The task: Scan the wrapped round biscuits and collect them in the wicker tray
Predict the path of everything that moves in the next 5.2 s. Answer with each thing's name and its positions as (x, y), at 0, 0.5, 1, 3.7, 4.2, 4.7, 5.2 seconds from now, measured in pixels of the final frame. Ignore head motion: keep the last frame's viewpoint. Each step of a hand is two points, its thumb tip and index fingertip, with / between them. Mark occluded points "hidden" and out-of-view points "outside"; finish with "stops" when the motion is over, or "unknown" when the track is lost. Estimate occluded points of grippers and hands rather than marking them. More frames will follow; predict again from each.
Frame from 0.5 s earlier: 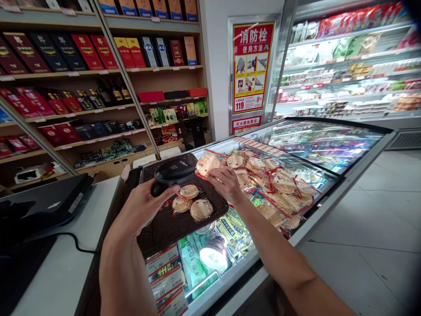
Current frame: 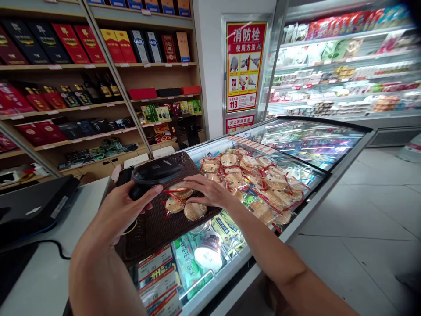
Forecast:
black barcode scanner: (155, 174) (154, 175) hidden (169, 181) (174, 179) (167, 178) (169, 179)
wrapped round biscuit: (181, 190) (174, 183) hidden hidden hidden hidden hidden
wrapped round biscuit: hidden hidden hidden hidden (206, 171) (188, 195) (188, 195)
right hand: (190, 193)/(185, 183) (226, 178)/(239, 172) (225, 158)/(228, 162) unknown

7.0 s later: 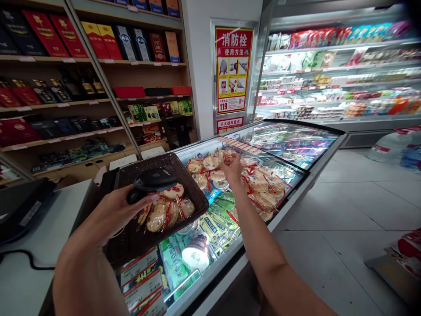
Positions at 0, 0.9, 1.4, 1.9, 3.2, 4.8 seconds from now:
black barcode scanner: (153, 182) (151, 181) (151, 180) (159, 180) (152, 179) (151, 172)
wrapped round biscuit: (229, 157) (178, 184) (172, 191) (172, 191) (172, 191) hidden
wrapped round biscuit: hidden hidden (219, 175) (207, 161) (173, 184) hidden
wrapped round biscuit: hidden hidden hidden hidden (202, 174) (166, 189)
left hand: (155, 199)/(147, 203) (154, 197)/(146, 202) (157, 197)/(145, 201) (164, 195)/(158, 196) (159, 192)/(152, 194) (159, 186)/(147, 195)
right hand: (222, 162)/(228, 155) (186, 176)/(188, 173) (216, 174)/(224, 169) (213, 158)/(216, 154) (201, 180)/(208, 175) (227, 176)/(241, 171)

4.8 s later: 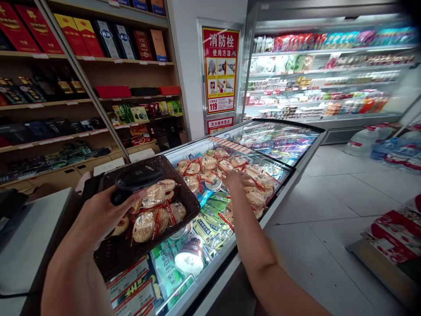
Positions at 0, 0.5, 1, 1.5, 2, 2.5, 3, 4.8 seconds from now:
black barcode scanner: (137, 178) (140, 180) (141, 182) (155, 189) (153, 187) (147, 186) (174, 199) hidden
wrapped round biscuit: hidden hidden (205, 178) (205, 178) (185, 186) (173, 198) hidden hidden
left hand: (146, 193)/(134, 203) (147, 195)/(133, 206) (147, 200)/(136, 202) (159, 202)/(153, 200) (159, 200)/(153, 202) (155, 203)/(146, 206) (174, 220)/(173, 206) unknown
right hand: (218, 177)/(232, 171) (207, 188)/(210, 176) (216, 194)/(226, 176) unknown

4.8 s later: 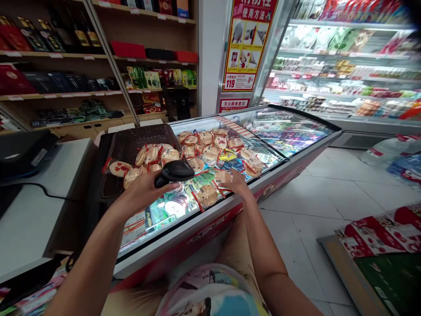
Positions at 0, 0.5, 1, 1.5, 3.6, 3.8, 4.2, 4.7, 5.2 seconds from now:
black barcode scanner: hidden (186, 171) (128, 181) hidden (180, 169) (173, 169) (163, 172) (118, 176) (210, 160)
wrapped round biscuit: (224, 179) (216, 165) (176, 169) (171, 159) hidden hidden hidden hidden hidden
wrapped round biscuit: (254, 165) (254, 165) (254, 165) (254, 165) hidden hidden (195, 162) (148, 151) hidden
right hand: (220, 184)/(230, 170) (223, 166)/(230, 163) (181, 168)/(187, 164) (198, 186)/(210, 174) unknown

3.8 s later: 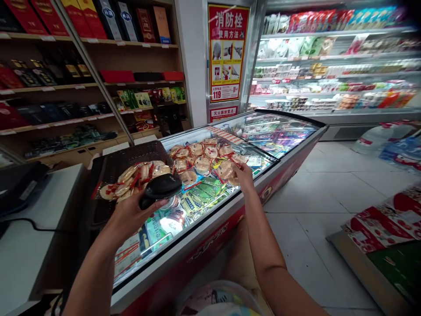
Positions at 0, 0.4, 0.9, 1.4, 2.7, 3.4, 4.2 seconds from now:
black barcode scanner: (161, 188) (152, 192) (105, 203) (196, 174) (109, 189) (102, 189) (152, 176)
wrapped round biscuit: hidden (184, 178) (137, 172) hidden hidden hidden hidden
wrapped round biscuit: hidden (231, 182) (231, 182) (235, 174) (137, 178) (128, 174) hidden
left hand: (167, 201)/(153, 208) (154, 206)/(145, 211) (112, 216)/(108, 222) (201, 185)/(188, 189) (117, 201)/(111, 206) (110, 200)/(104, 207) (158, 185)/(148, 193)

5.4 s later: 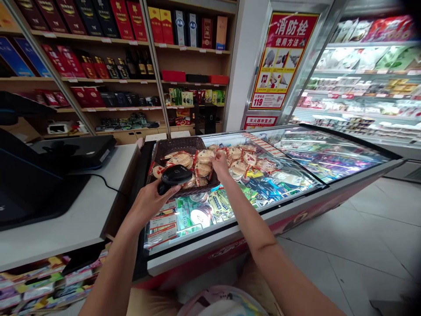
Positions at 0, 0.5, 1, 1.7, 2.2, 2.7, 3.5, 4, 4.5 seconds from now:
black barcode scanner: (176, 176) (206, 162) (238, 161) (198, 159) (179, 161) (199, 161) (215, 165) (171, 167) (207, 165)
wrapped round biscuit: (249, 159) (253, 155) (240, 156) (213, 156) (193, 154) hidden hidden hidden hidden
wrapped round biscuit: hidden hidden hidden (239, 169) (239, 169) (239, 167) (240, 162) (192, 158) hidden
left hand: (181, 186)/(173, 188) (213, 172)/(201, 175) (245, 171)/(230, 173) (204, 169)/(195, 172) (184, 170)/(178, 174) (204, 170)/(196, 173) (222, 174)/(211, 177) (177, 176)/(169, 182) (213, 173)/(203, 175)
right hand: (210, 156)/(212, 153) (248, 156)/(254, 152) unknown

